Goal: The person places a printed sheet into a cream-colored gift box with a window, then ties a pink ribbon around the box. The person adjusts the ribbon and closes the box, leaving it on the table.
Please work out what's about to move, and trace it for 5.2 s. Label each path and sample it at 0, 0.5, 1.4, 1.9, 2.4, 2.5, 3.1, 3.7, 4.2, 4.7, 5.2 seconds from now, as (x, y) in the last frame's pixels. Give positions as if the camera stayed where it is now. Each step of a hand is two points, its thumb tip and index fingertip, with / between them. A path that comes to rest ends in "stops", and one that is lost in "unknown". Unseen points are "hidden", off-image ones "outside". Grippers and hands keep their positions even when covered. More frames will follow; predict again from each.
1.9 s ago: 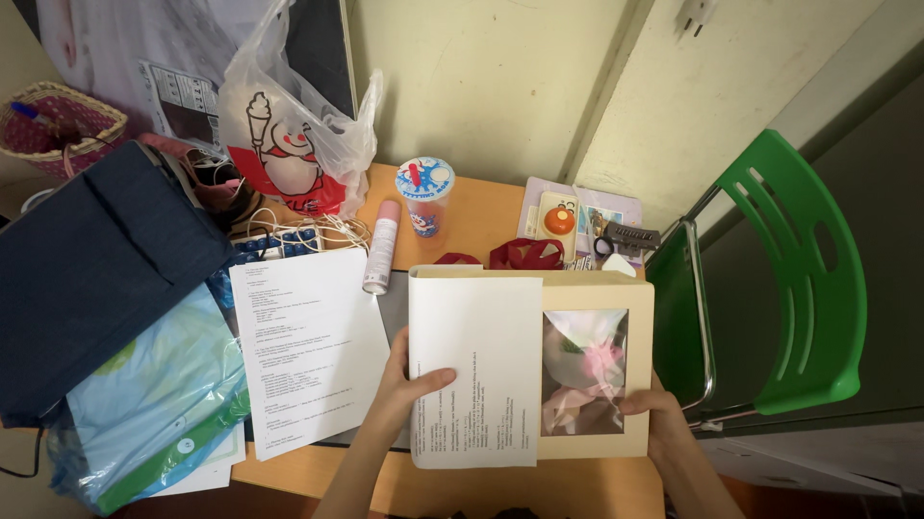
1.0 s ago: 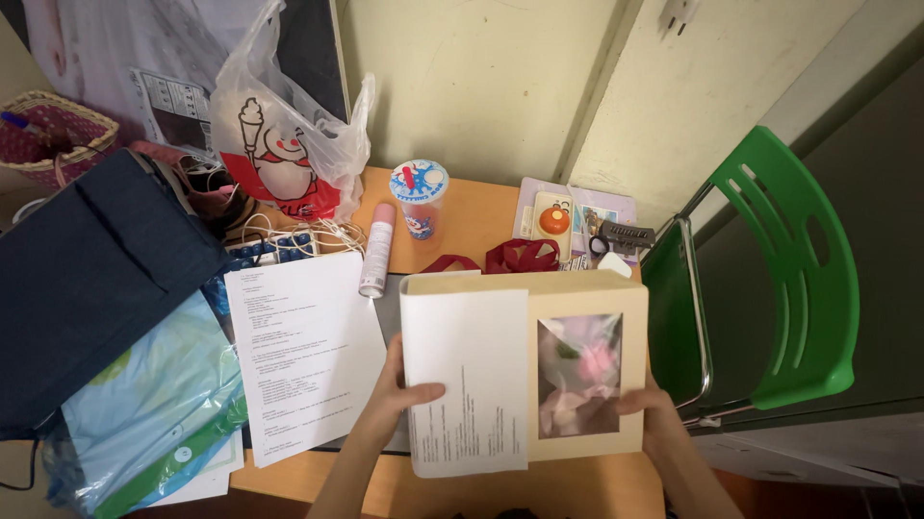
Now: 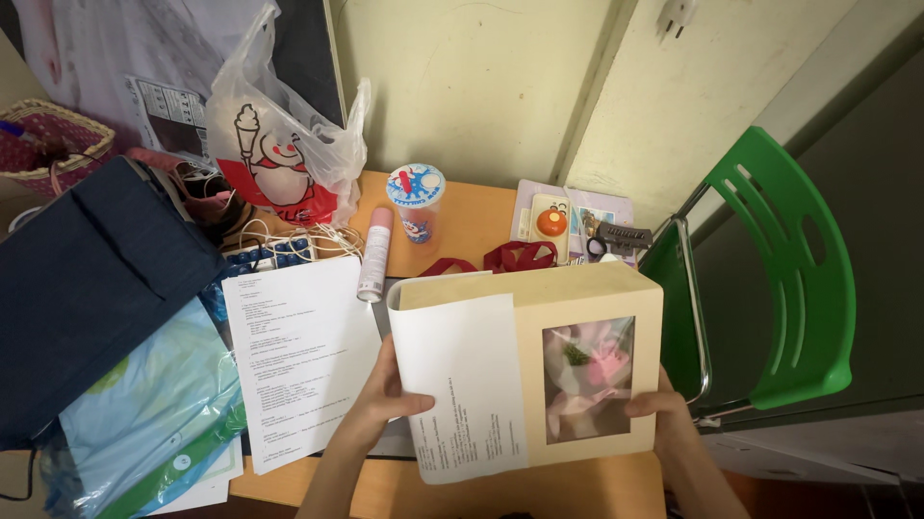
cream gift box with window: (531, 369) (534, 369) (525, 370) (519, 374) (518, 365) (518, 362) (518, 343) (516, 336) (515, 341) stops
folded white printed sheet: (459, 386) (462, 387) (456, 390) (453, 388) (452, 377) (452, 372) (453, 346) (455, 338) (458, 343) stops
left hand: (429, 403)/(413, 326) (435, 410)/(420, 323) (431, 409)/(416, 332) (428, 405)/(414, 334) (429, 392)/(417, 321) (429, 386)/(416, 318) (432, 353)/(420, 303) (433, 339)/(416, 308) (437, 340)/(428, 322) (441, 340)/(440, 334) (441, 337)/(443, 334)
right hand: (639, 408)/(620, 352) (641, 407)/(621, 346) (632, 404)/(612, 354) (615, 399)/(590, 353) (614, 389)/(590, 348) (610, 383)/(588, 347) (610, 366)/(586, 343) (597, 355)/(580, 345) (596, 357)/(577, 354) (588, 360)/(565, 351) (586, 357)/(574, 355)

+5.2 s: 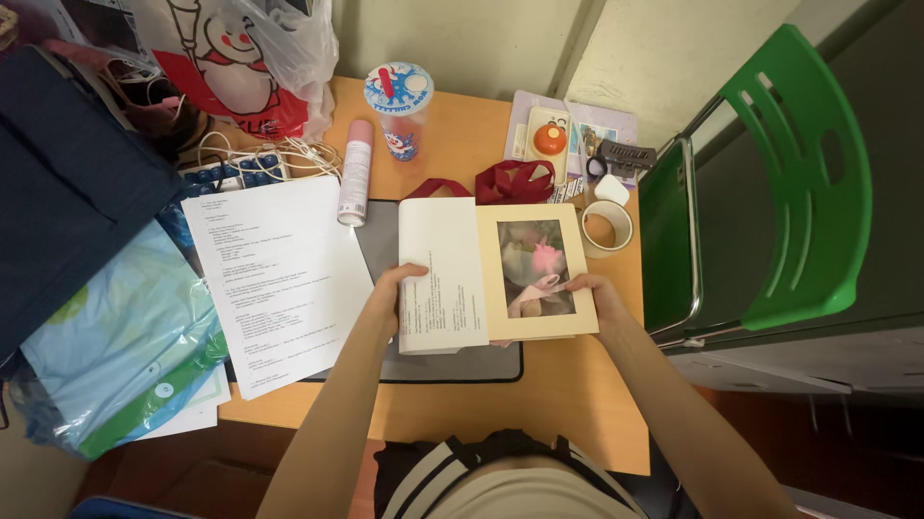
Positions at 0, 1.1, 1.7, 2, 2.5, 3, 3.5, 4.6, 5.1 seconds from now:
folded white printed sheet: (442, 275) (444, 268) (455, 266) stops
left hand: (421, 267)/(424, 264) (429, 261)/(413, 262) (443, 264)/(423, 258) (440, 260)/(412, 252) (437, 271)/(426, 266) (443, 269)/(413, 259) (446, 269)/(421, 252) (449, 259)/(435, 247) (451, 263)/(405, 222)
right hand: (573, 286)/(561, 283) (571, 275)/(559, 274) (584, 268)/(571, 266) (588, 260)/(573, 259) (581, 264)/(563, 264) (572, 249)/(561, 256) (577, 256)/(559, 262) (564, 244)/(558, 244) (560, 251)/(574, 221)

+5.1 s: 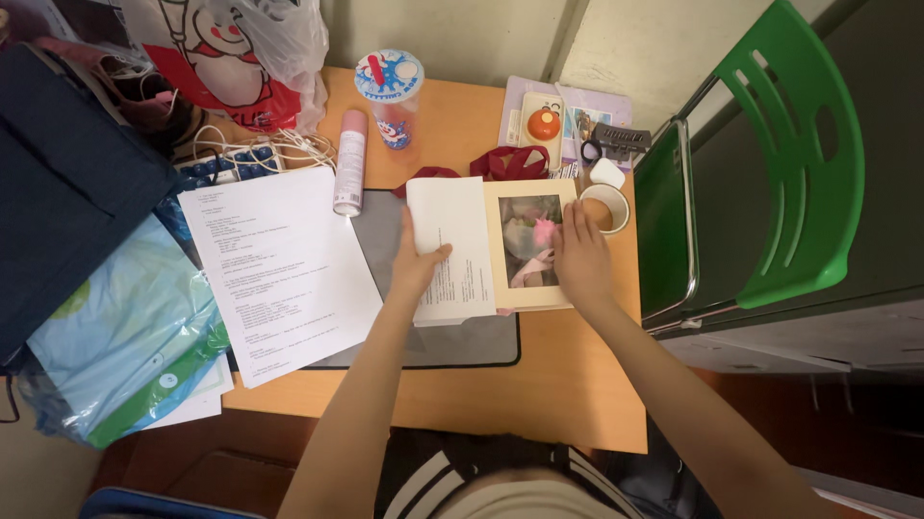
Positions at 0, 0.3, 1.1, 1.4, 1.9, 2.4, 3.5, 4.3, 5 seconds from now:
left hand: (448, 247)/(402, 209) (448, 244)/(402, 205) (451, 243)/(441, 208) (451, 250)/(442, 214) (502, 310)/(487, 260) (504, 324)/(493, 268) (483, 306)/(496, 264) (425, 313)/(438, 290) (455, 222)/(449, 191)
right hand: (556, 233)/(569, 204) (555, 229)/(572, 200) (460, 246)/(468, 210) (466, 237)/(467, 211) (447, 204)/(447, 171) (440, 218)/(440, 182) (420, 260)/(423, 207) (405, 270)/(428, 215) (402, 281)/(417, 231)

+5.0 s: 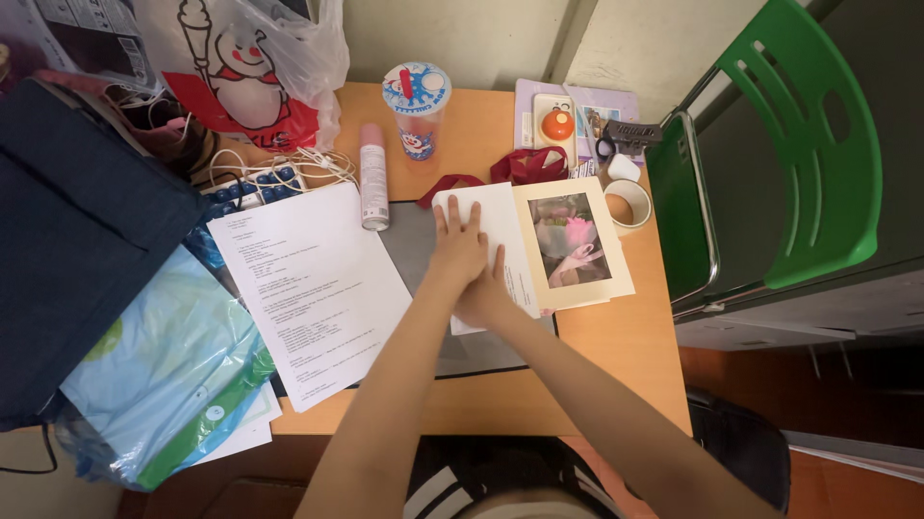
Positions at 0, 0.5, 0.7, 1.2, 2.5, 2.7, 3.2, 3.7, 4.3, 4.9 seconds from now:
left hand: (483, 233)/(475, 203) (479, 238)/(472, 204) (477, 240)/(470, 203) (477, 237)/(450, 226) (477, 237)/(457, 221) (472, 235)/(476, 233) (469, 245)/(465, 237) (466, 247)/(423, 231) (468, 245)/(461, 244) (471, 249)/(450, 243)
right hand: (437, 295)/(449, 245) (453, 328)/(455, 277) (458, 341)/(456, 284) (482, 371)/(469, 319) (582, 259)/(597, 245) (577, 259)/(589, 248) (572, 262)/(574, 256) (514, 241)/(522, 216) (441, 222)/(432, 204) (442, 221)/(438, 191)

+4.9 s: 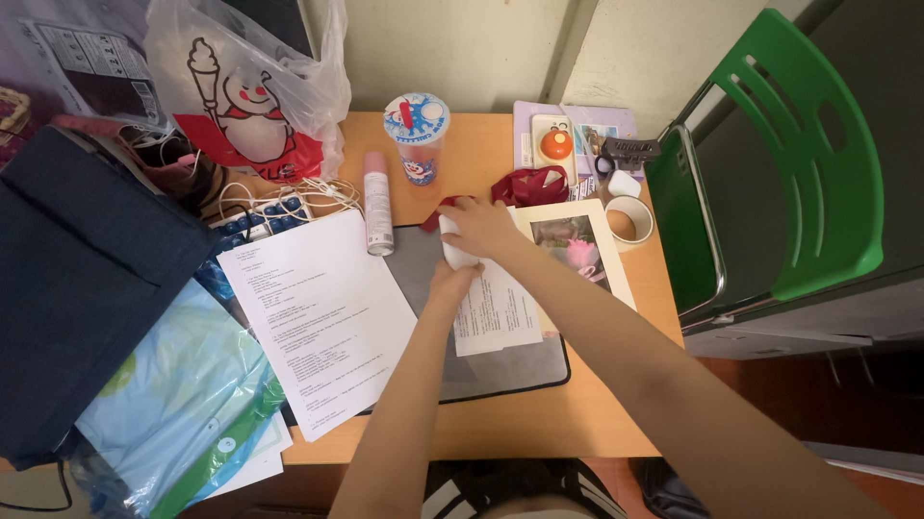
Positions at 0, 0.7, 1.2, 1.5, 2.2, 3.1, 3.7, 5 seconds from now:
left hand: (479, 267)/(458, 262) (481, 268)/(471, 259) (479, 266)/(464, 252) (479, 267)/(463, 252) (481, 317)/(469, 299) (469, 348)/(473, 339) (473, 350)/(475, 342) (471, 349)/(479, 333)
right hand: (449, 240)/(444, 211) (479, 262)/(474, 227) (503, 274)/(510, 230) (512, 273)/(518, 231) (506, 279)/(507, 235) (520, 344)/(510, 302) (531, 341)/(523, 322) (525, 341)/(520, 330)

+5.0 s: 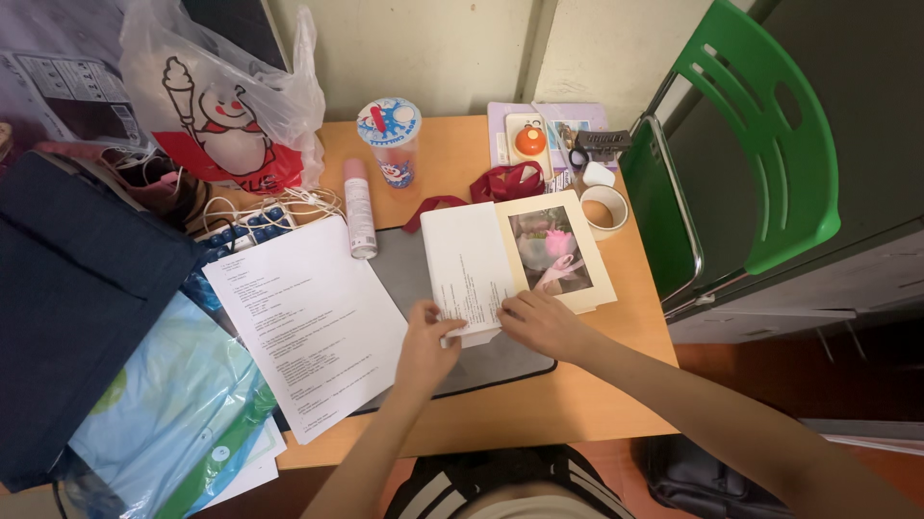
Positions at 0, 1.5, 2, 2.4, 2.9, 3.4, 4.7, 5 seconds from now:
left hand: (456, 339)/(463, 323) (454, 340)/(447, 346) (453, 344)/(446, 349) (454, 340)/(446, 357) (451, 340)/(452, 348) (451, 354)/(434, 355) (459, 340)/(452, 346) (453, 338)/(455, 348)
right hand: (508, 328)/(502, 316) (466, 335)/(490, 331) (469, 337)/(487, 329) (475, 335)/(490, 328) (491, 335)/(494, 328) (473, 341)/(492, 331) (515, 336)/(494, 311) (515, 335)/(495, 310)

